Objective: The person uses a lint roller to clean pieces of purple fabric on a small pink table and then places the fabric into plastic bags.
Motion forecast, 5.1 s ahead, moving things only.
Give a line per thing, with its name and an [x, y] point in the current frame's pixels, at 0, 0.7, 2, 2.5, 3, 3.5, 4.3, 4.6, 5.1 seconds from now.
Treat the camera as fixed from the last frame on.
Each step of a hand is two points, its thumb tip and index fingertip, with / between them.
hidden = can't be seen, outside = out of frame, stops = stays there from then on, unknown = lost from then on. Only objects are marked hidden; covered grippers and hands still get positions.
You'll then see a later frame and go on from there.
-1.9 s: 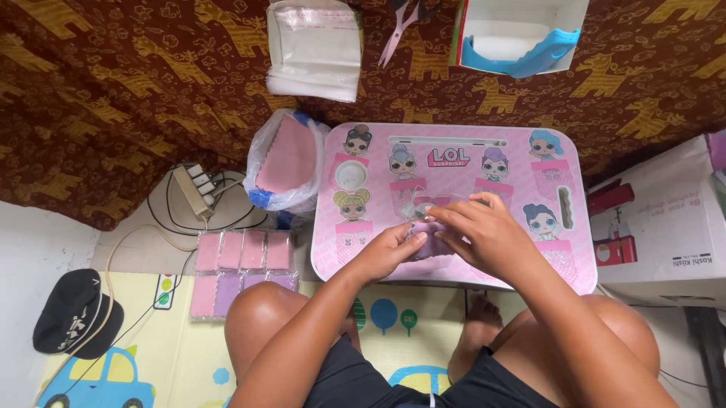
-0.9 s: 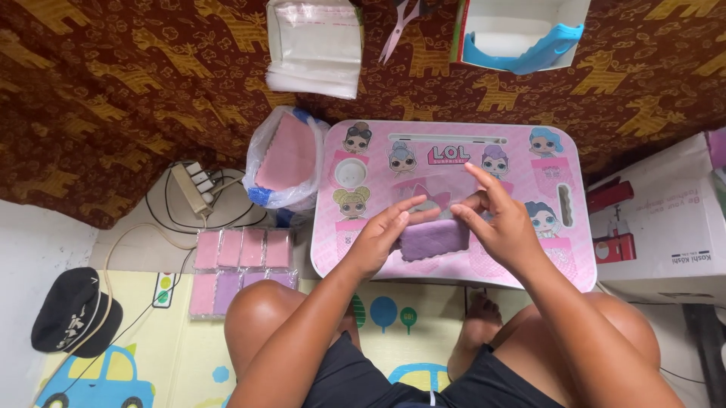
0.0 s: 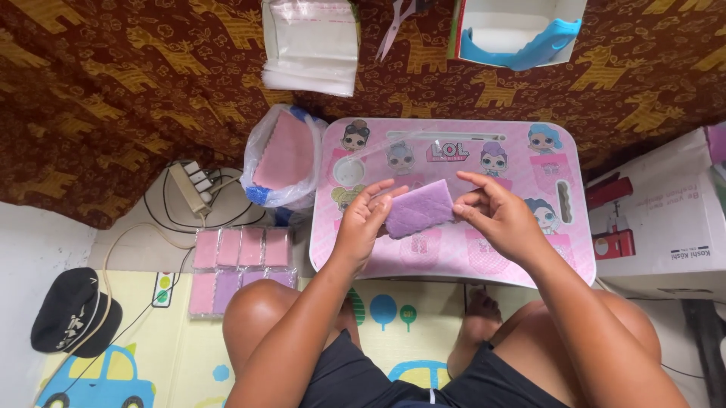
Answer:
purple cloth in clear plastic sleeve: [420, 209] [431, 229] [437, 223] [437, 219] [439, 210] [434, 206] [427, 220] stops
left hand: [388, 199]/[390, 181] [407, 214]/[414, 198] [402, 220]/[408, 200] [399, 219]/[406, 199] [393, 206]/[398, 189] [399, 206]/[401, 194] [410, 216]/[405, 198] [395, 199]/[404, 196] [393, 203]/[403, 198]
right hand: [462, 210]/[461, 171] [461, 212]/[461, 173] [479, 209]/[472, 188] [492, 191]/[484, 166] [476, 213]/[470, 191] [475, 220]/[456, 214] [464, 220]/[461, 174] [459, 221]/[457, 176] [467, 222]/[464, 177]

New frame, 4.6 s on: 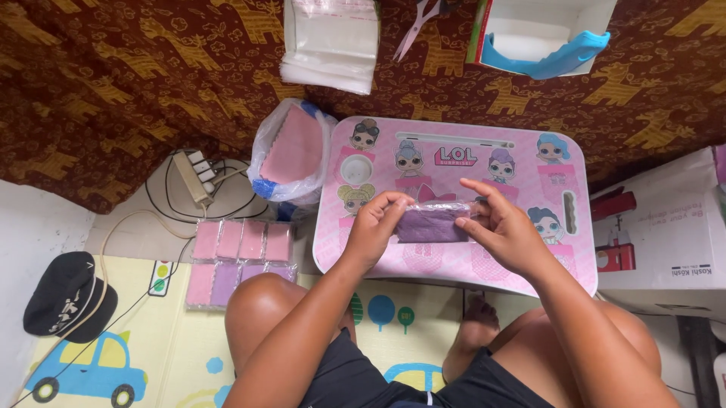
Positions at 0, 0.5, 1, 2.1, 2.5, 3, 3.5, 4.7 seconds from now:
purple cloth in clear plastic sleeve: [433, 223] [439, 224] [438, 220] [180, 255] [163, 281] [181, 273] [206, 272] [196, 282]
left hand: [405, 200]/[414, 198] [402, 204]/[412, 200] [404, 210]/[410, 201] [186, 246]/[203, 227] [190, 264]/[173, 231] [218, 283]/[205, 254] [227, 282]/[223, 274] [235, 288]/[230, 270]
right hand: [467, 226]/[468, 180] [474, 227]/[474, 181] [476, 208]/[477, 173] [279, 217]/[270, 185] [238, 281]/[221, 235] [237, 248]/[229, 221] [256, 249]/[252, 223] [256, 271]/[237, 242]

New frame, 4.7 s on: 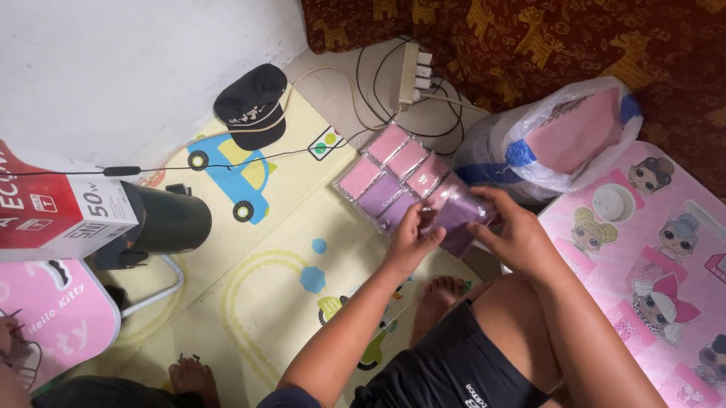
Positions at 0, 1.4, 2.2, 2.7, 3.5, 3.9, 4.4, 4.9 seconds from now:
purple cloth in clear plastic sleeve: [457, 215] [361, 178] [357, 179] [372, 167] [362, 180] stops
pink cloth with zigzag edges: [575, 133] [575, 133] [575, 133] [575, 133] [575, 133] [589, 133] [590, 132] [685, 194]
left hand: [449, 232]/[438, 205] [351, 187]/[348, 186] [355, 192]/[335, 184] [382, 167]/[368, 152] [530, 138]/[531, 133] [549, 139]/[540, 131] [547, 142]/[539, 138] [712, 179]/[718, 139]
right hand: [472, 231]/[472, 190] [479, 228]/[487, 192] [482, 226]/[488, 196] [481, 227]/[483, 199] [502, 213]/[497, 204] [556, 203]/[553, 189] [561, 226]/[558, 211] [629, 236]/outside

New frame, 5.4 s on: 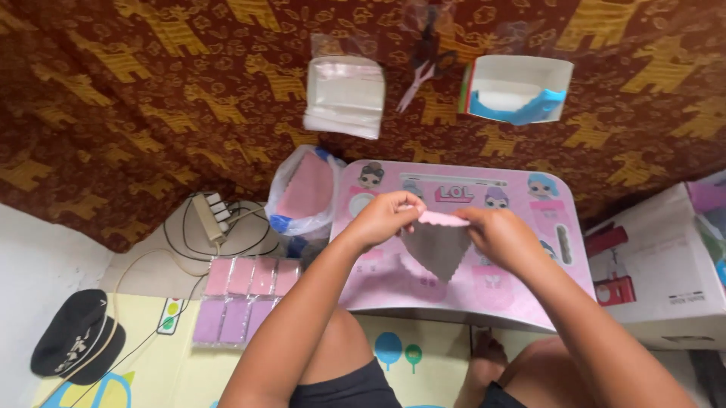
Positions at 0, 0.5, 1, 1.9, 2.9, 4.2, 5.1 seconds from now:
pink cloth with zigzag edges: [439, 240] [453, 235] [448, 245] stops
blue lint roller: [514, 111] [514, 111] [514, 111] [536, 90] [469, 236] [472, 244] [439, 200]
left hand: [418, 211]/[424, 209] [432, 276]/[435, 273] [424, 280]/[428, 247] [424, 283]/[426, 245] [424, 281]/[426, 247] [422, 279]/[424, 244] [424, 282]/[408, 237]
right hand: [471, 232]/[455, 222] [477, 282]/[458, 261] [462, 293]/[451, 260] [570, 97]/[548, 90] [474, 264]/[475, 246] [475, 264]/[476, 251] [442, 225]/[445, 209]

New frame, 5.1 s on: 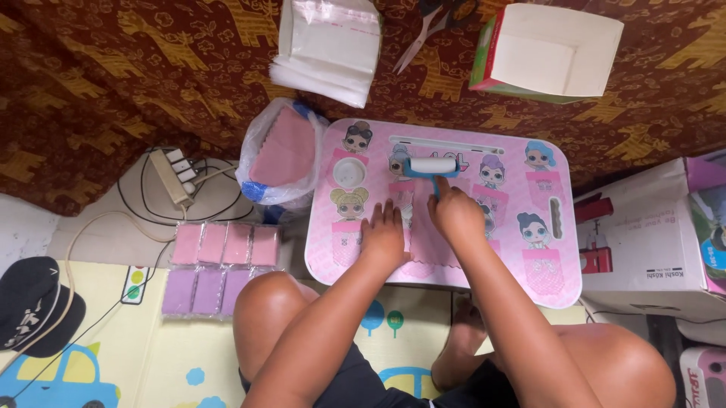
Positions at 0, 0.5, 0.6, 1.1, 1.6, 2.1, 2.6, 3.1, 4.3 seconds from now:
blue lint roller: [433, 171] [434, 219] [436, 238] [436, 231] [433, 203] [446, 276] [467, 203] [469, 247] [466, 208]
left hand: [411, 257]/[396, 210] [406, 257]/[396, 210] [400, 257]/[396, 210] [399, 255]/[396, 211] [398, 249]/[397, 211] [412, 254]/[404, 211] [411, 261]/[410, 218] [414, 264]/[410, 219] [413, 259]/[412, 213]
right hand: [435, 200]/[438, 181] [438, 248]/[438, 230] [440, 267]/[441, 251] [438, 260]/[438, 243] [434, 235]/[436, 216] [452, 307]/[454, 283] [465, 235]/[470, 213] [473, 269]/[475, 252] [466, 236]/[468, 218]

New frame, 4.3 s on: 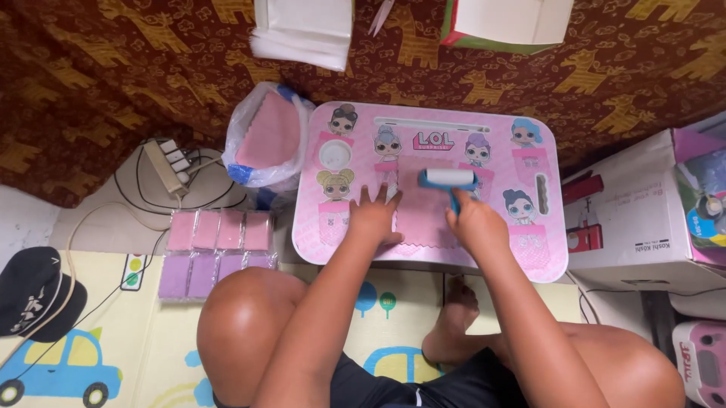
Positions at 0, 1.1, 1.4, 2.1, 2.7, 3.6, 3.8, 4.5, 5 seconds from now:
blue lint roller: [450, 184] [454, 226] [452, 223] [452, 194] [453, 225] [446, 186] [423, 171] [424, 215] [420, 198]
left hand: [401, 237]/[399, 192] [400, 241]/[400, 196] [400, 240]/[400, 195] [401, 243]/[395, 201] [398, 244]/[397, 216] [396, 243]/[394, 214] [396, 243]/[394, 214] [389, 236]/[389, 210] [385, 233]/[387, 210]
right hand: [450, 211]/[453, 194] [454, 253]/[459, 233] [453, 251]/[458, 230] [453, 221]/[456, 202] [452, 253]/[459, 231] [448, 209]/[448, 191] [426, 200]/[425, 180] [425, 245]/[426, 224] [420, 227]/[422, 208]

